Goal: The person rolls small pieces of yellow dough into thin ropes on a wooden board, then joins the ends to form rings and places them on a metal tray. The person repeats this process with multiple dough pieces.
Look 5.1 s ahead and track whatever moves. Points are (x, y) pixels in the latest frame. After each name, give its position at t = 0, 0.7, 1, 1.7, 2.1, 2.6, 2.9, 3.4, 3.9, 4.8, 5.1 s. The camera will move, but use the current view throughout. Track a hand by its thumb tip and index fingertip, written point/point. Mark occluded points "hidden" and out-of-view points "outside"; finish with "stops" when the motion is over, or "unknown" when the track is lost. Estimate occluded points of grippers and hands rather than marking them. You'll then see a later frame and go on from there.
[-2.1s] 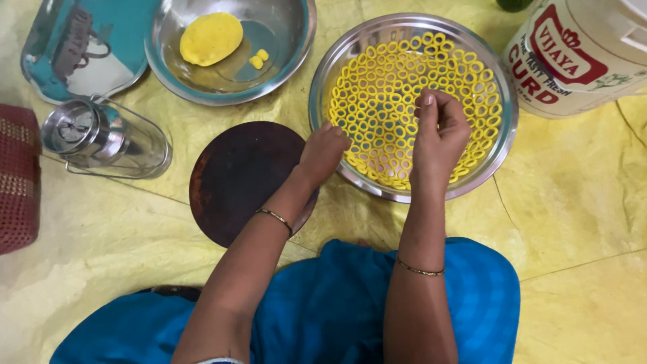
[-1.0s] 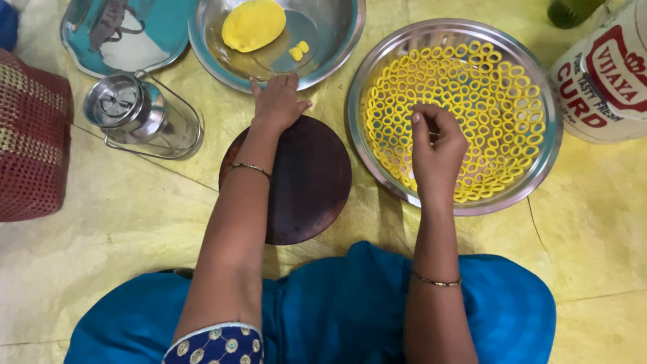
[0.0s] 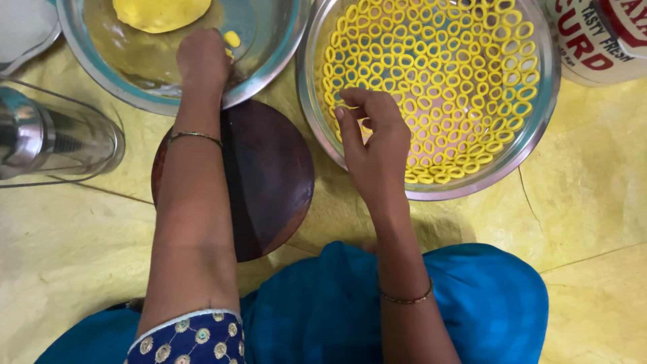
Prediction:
small yellow dough piece: (229, 55) (237, 223) stops
round steel canister lid: (8, 131) (8, 131) (8, 131) (14, 128) (4, 105) (215, 232) (213, 235) (157, 214) (215, 240) (152, 216) outside
left hand: (227, 57)/(216, 46) (253, 223)/(236, 197) (252, 234)/(228, 200) (24, 167)/(8, 151) outside (204, 279)/(205, 275) (203, 276)/(208, 270) (108, 263)/(114, 253) (215, 283)/(216, 274) (142, 253)/(146, 249) outside
right hand: (341, 108)/(345, 95) (337, 135)/(342, 120) (333, 163)/(329, 153) (294, 195)/(292, 180) stops

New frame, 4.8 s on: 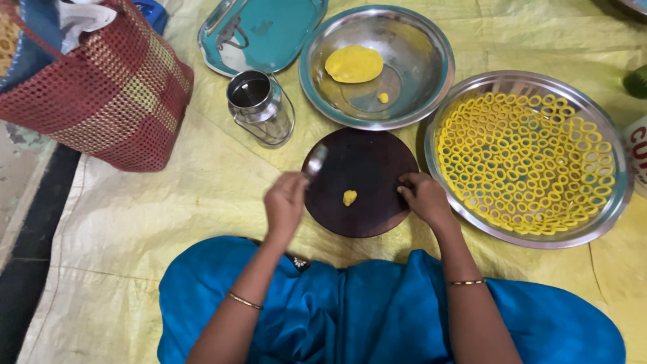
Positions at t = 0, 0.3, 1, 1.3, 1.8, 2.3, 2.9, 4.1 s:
round steel canister lid: (315, 162) (249, 74) (265, 83) (255, 84) (255, 90) (250, 97) stops
left hand: (303, 180)/(304, 180) (241, 96)/(246, 93) (278, 105)/(266, 77) (290, 115)/(266, 86) (283, 128)/(269, 104) (269, 141)/(270, 117) (309, 156)/(292, 123) (361, 231)/(351, 190)

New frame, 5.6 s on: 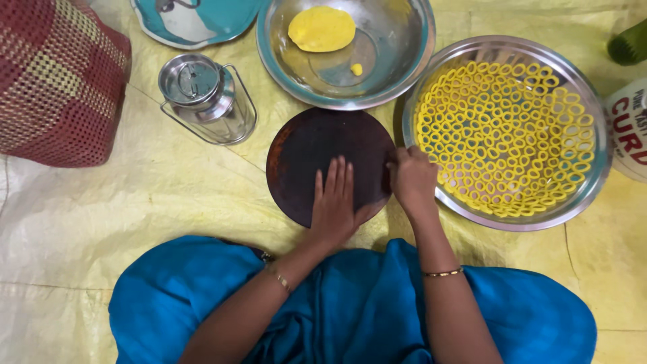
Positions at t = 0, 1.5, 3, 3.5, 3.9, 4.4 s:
small yellow dough piece: hidden hidden (313, 210) (348, 171) (317, 211) (333, 173)
left hand: (371, 207)/(346, 164) (359, 179)/(338, 139) (367, 239)/(361, 194) (379, 140)/(357, 97) (374, 246)/(365, 197) (386, 143)/(364, 103)
right hand: (389, 164)/(396, 156) (400, 150)/(405, 148) (398, 151)/(403, 147) (393, 155)/(401, 146) (389, 156)/(396, 147) (388, 156)/(395, 149)

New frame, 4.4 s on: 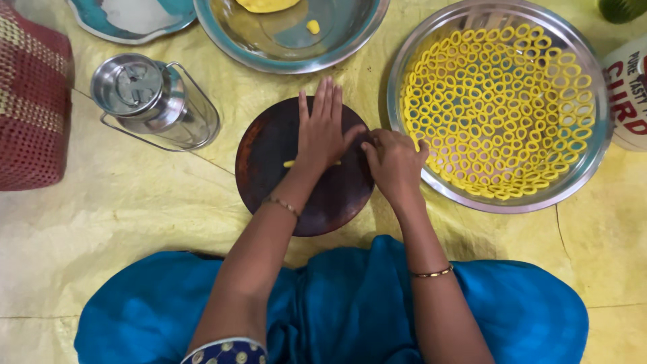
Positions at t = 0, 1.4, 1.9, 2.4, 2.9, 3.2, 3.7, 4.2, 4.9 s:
small yellow dough piece: (311, 164) (299, 196) (298, 179) (296, 187) (301, 193) (312, 162) (309, 211) (312, 201) (299, 176)
left hand: (363, 128)/(336, 85) (365, 212)/(353, 164) (366, 168)/(347, 123) (366, 189)/(348, 142) (367, 191)/(341, 148) (361, 123)/(332, 85) (355, 233)/(328, 176) (299, 206)/(297, 198) (293, 168)/(269, 138)

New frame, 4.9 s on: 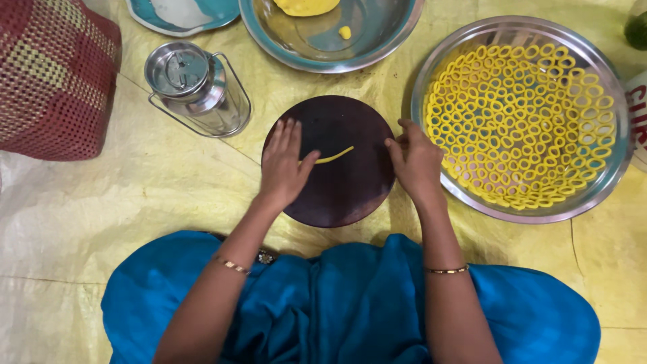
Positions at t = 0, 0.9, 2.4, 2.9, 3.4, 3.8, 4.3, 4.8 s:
small yellow dough piece: (321, 161) (323, 187) (311, 149) (329, 185) (325, 163) (320, 144) (335, 188) (332, 155)
left hand: (317, 152)/(296, 122) (378, 196)/(368, 150) (386, 130)/(376, 86) (391, 216)/(394, 173) (357, 161)/(329, 122) (350, 124)/(322, 85) (373, 233)/(361, 184) (329, 153)/(302, 116)
right hand: (388, 142)/(401, 123) (394, 138)/(400, 126) (397, 134)/(399, 125) (398, 134)/(401, 131) (394, 135)/(403, 129) (394, 135)/(401, 134) (391, 139)/(398, 141) (389, 140)/(398, 141)

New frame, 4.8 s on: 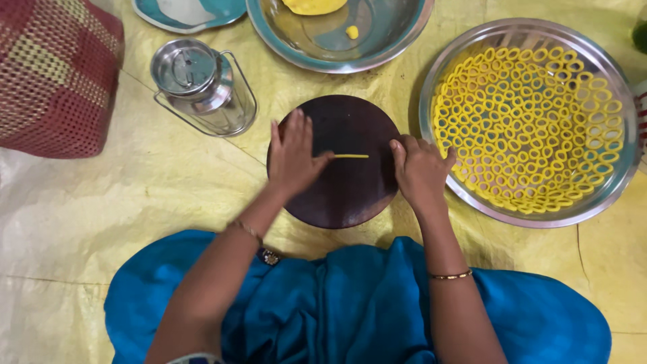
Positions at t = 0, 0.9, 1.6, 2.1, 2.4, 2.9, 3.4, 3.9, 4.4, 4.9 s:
small yellow dough piece: (336, 156) (340, 194) (338, 155) (326, 184) (322, 173) (323, 174) (330, 192) (324, 154) (329, 190) (330, 189)
left hand: (333, 154)/(306, 116) (355, 242)/(338, 194) (333, 157)/(324, 111) (348, 215)/(335, 164) (364, 171)/(346, 125) (367, 175)/(354, 127) (373, 210)/(368, 163) (363, 130)/(350, 88) (373, 217)/(374, 165) (300, 200)/(302, 189)
right hand: (394, 142)/(402, 143) (394, 143)/(400, 140) (395, 141)/(399, 139) (395, 144)/(409, 130) (395, 144)/(406, 131) (398, 142)/(406, 130) (395, 145)/(405, 133) (397, 145)/(405, 135) (399, 147)/(406, 136) (394, 152)/(401, 142)

